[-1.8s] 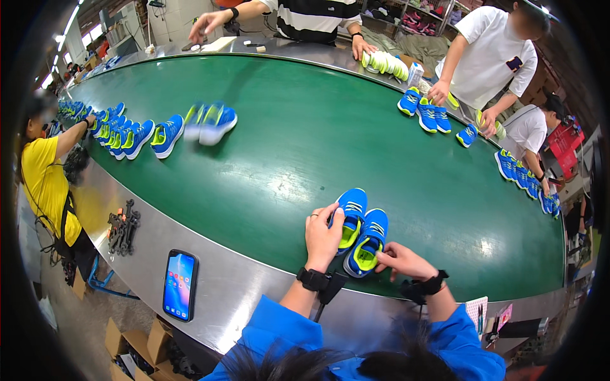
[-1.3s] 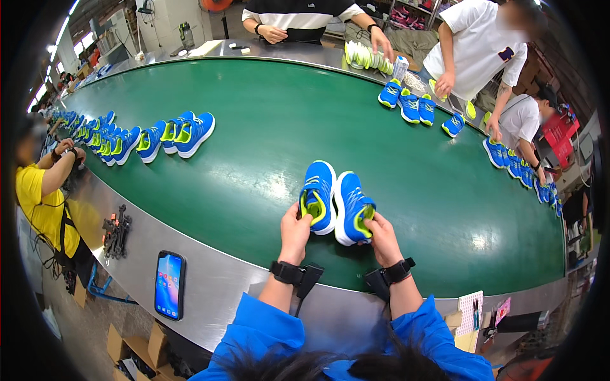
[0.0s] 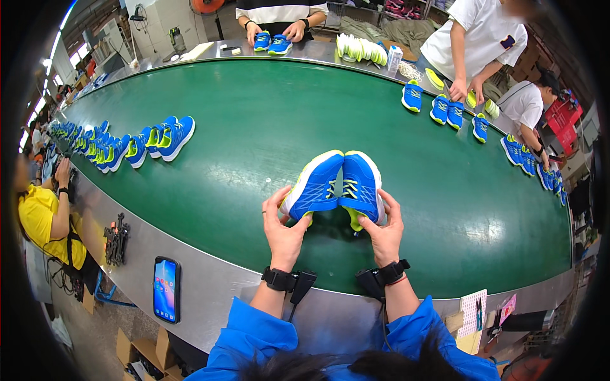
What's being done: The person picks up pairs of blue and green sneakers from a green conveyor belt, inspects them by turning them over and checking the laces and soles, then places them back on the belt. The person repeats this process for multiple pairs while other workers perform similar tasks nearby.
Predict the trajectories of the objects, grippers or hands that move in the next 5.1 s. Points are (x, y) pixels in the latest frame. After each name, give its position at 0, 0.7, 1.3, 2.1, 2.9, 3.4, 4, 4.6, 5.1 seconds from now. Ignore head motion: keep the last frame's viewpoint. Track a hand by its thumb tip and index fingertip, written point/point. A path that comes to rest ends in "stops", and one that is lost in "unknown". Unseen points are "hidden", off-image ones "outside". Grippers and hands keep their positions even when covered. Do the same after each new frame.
blue and green sneaker: (313, 186) (317, 187) (309, 192) (224, 142) (200, 151) stops
blue and green sneaker: (362, 189) (347, 191) (336, 195) (252, 138) (227, 149) stops
blue and green sneaker: (439, 109) (439, 109) (439, 109) (439, 109) (439, 109) (417, 96) (402, 118) (308, 212) (313, 206)
blue and green sneaker: (412, 96) (412, 96) (412, 96) (412, 96) (412, 96) (393, 94) (382, 127) (332, 240) (343, 217)
left hand: (307, 216)/(288, 187) (297, 209)/(297, 196) (289, 223)/(286, 207) (282, 207)/(279, 208) (304, 223)/(302, 223) (302, 225)/(299, 225) (311, 219)/(309, 219) (292, 206)/(280, 201) (305, 206)/(295, 209)
right hand: (361, 217)/(378, 192) (363, 214)/(364, 201) (318, 232)/(320, 210) (221, 179)/(217, 154) (393, 100)/(398, 92) (405, 100)/(416, 101) (393, 136)/(403, 129) (358, 217)/(355, 189) (351, 227)/(356, 226)

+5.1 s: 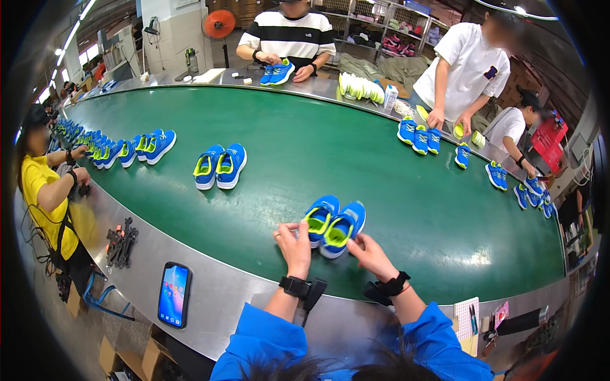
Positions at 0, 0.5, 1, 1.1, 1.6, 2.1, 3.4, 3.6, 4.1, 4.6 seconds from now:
blue and green sneaker: (319, 218) (321, 218) (318, 206) (317, 205) (312, 198) (276, 199) (276, 199) (276, 199) (276, 199) (251, 195)
blue and green sneaker: (343, 230) (355, 210) (367, 197) (367, 197) (369, 196) (350, 212) (355, 205) (336, 196) (298, 193) (269, 198)
left hand: (306, 223)/(295, 226) (308, 227)/(309, 222) (308, 227)/(311, 213) (309, 227)/(307, 208) (310, 224)/(295, 200) (307, 216)/(303, 209) (292, 216)/(298, 229) (269, 214)/(278, 226) (260, 219)/(262, 223) (248, 220)/(251, 223)
right hand: (347, 242)/(349, 243) (359, 232)/(354, 220) (365, 229)/(356, 214) (366, 230)/(360, 211) (372, 227)/(379, 206) (367, 232)/(359, 214) (370, 226)/(361, 219) (346, 208)/(330, 212) (301, 201)/(329, 183) (275, 215)/(291, 190)

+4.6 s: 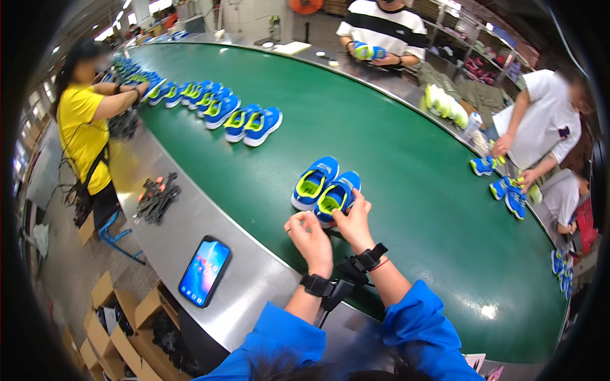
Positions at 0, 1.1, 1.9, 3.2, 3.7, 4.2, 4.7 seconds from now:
blue and green sneaker: (315, 183) (300, 165) stops
blue and green sneaker: (337, 197) (323, 183) stops
blue and green sneaker: (501, 188) (501, 188) (501, 188) (462, 186) (405, 261) (414, 244) (419, 241)
blue and green sneaker: (483, 165) (483, 165) (483, 165) (428, 201) (404, 283) (419, 249) (428, 245)
left hand: (307, 213)/(308, 215) (375, 249)/(372, 252) (370, 256)/(367, 256) (376, 263)/(374, 259) (385, 252)/(376, 240) (384, 253)/(393, 247) (385, 255)/(392, 234)
right hand: (333, 212)/(356, 190) (369, 264)/(367, 262) (462, 181)/(456, 178) (450, 215)/(453, 203) (412, 295)/(419, 291) (427, 267)/(418, 257) (437, 264)/(436, 249)

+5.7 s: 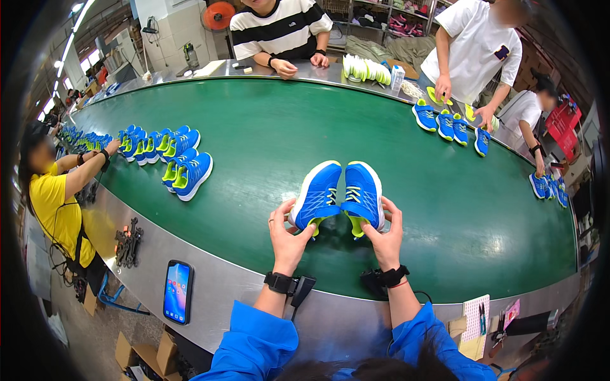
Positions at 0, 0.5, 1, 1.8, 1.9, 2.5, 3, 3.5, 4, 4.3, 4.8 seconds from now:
blue and green sneaker: (315, 196) (328, 203) (302, 306) (300, 317) (300, 317) (300, 322) (303, 320) (306, 322) (304, 326) (302, 326) (299, 329)
blue and green sneaker: (363, 196) (364, 202) (336, 298) (334, 321) stops
teal and black thread snips: (481, 318) (481, 318) (481, 318) (481, 318) (481, 318) (486, 293) (406, 300) (323, 296) (311, 306) stops
left hand: (313, 226)/(294, 200) (322, 226)/(311, 213) (303, 328)/(283, 320) (290, 313)/(294, 301) (289, 313)/(294, 301) (283, 321)/(290, 306) (297, 309)/(297, 303) (299, 303)/(298, 300) stops
right hand: (365, 224)/(382, 199) (370, 220)/(377, 206) (342, 313)/(354, 294) (418, 365)/(407, 362) (426, 361)/(417, 358) (484, 301)/(489, 301) (403, 303)/(402, 302) (320, 303)/(324, 293) (308, 311)/(318, 304) stops

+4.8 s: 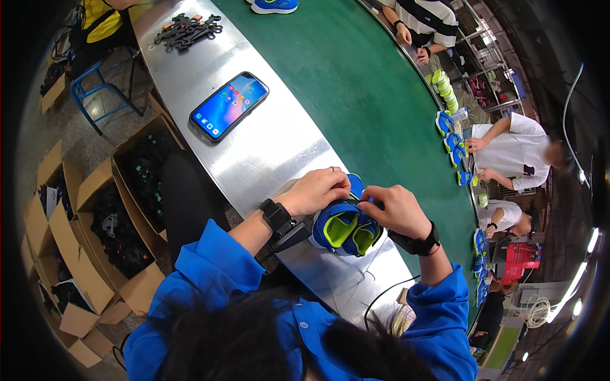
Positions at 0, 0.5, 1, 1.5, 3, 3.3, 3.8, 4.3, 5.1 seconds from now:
blue and green sneaker: (336, 217) (335, 210) (335, 210) (332, 211) (333, 70) (325, 67) (337, 62) (340, 49) (340, 49)
blue and green sneaker: (364, 231) (364, 231) (364, 231) (369, 217) (417, 116) stops
teal and black thread snips: (358, 201) (384, 221) (385, 263) (385, 263) (385, 263) (385, 263) (385, 263) (386, 268) (404, 301)
left hand: (346, 192)/(343, 192) (335, 173)/(329, 173) (319, 153)/(313, 158) (310, 121)/(313, 108) (305, 94)/(307, 69) (298, 65)/(304, 52) (324, 78)/(329, 69) (369, 154)/(374, 147) (346, 166)/(350, 168)
right hand: (362, 204)/(366, 203) (387, 225)/(391, 226) (380, 256)/(400, 243) (319, 252)/(338, 238) (342, 228)/(349, 220) (347, 225)/(347, 223) (345, 227)/(346, 223) (392, 267)/(402, 262) (405, 290)/(408, 288)

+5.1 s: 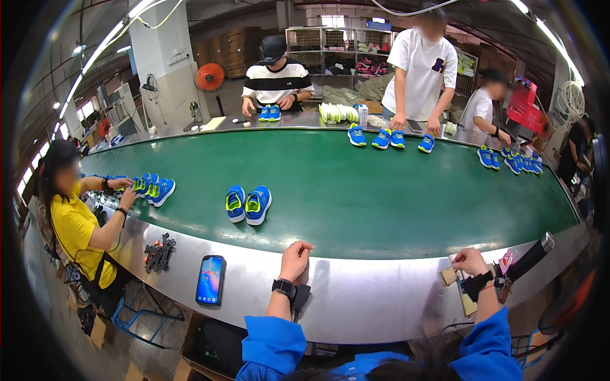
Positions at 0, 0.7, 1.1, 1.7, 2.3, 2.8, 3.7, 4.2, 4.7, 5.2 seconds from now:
blue and green sneaker: (382, 139) (382, 139) (382, 139) (382, 139) (348, 125) (304, 188) (321, 194) stops
blue and green sneaker: (356, 135) (356, 135) (356, 135) (356, 135) (346, 138) (351, 229) (346, 213) (349, 207) stops
teal and black thread snips: (460, 273) (472, 278) stops
left hand: (305, 250)/(310, 248) (308, 256)/(314, 256) (323, 227)/(329, 227) (321, 232)/(325, 233) (323, 231)/(324, 231) (306, 217)/(298, 211) (317, 227)/(320, 214) (315, 226)/(306, 205) (318, 222)/(295, 202) (320, 224)/(301, 208)
right hand: (453, 266)/(455, 261) (498, 114)/(496, 100) (387, 73)/(387, 77) (356, 148)/(359, 139) (360, 152)/(370, 148) (365, 210)/(365, 207) (353, 220)/(344, 223) (361, 212)/(354, 208) (351, 218)/(362, 200) (352, 218)/(363, 202)

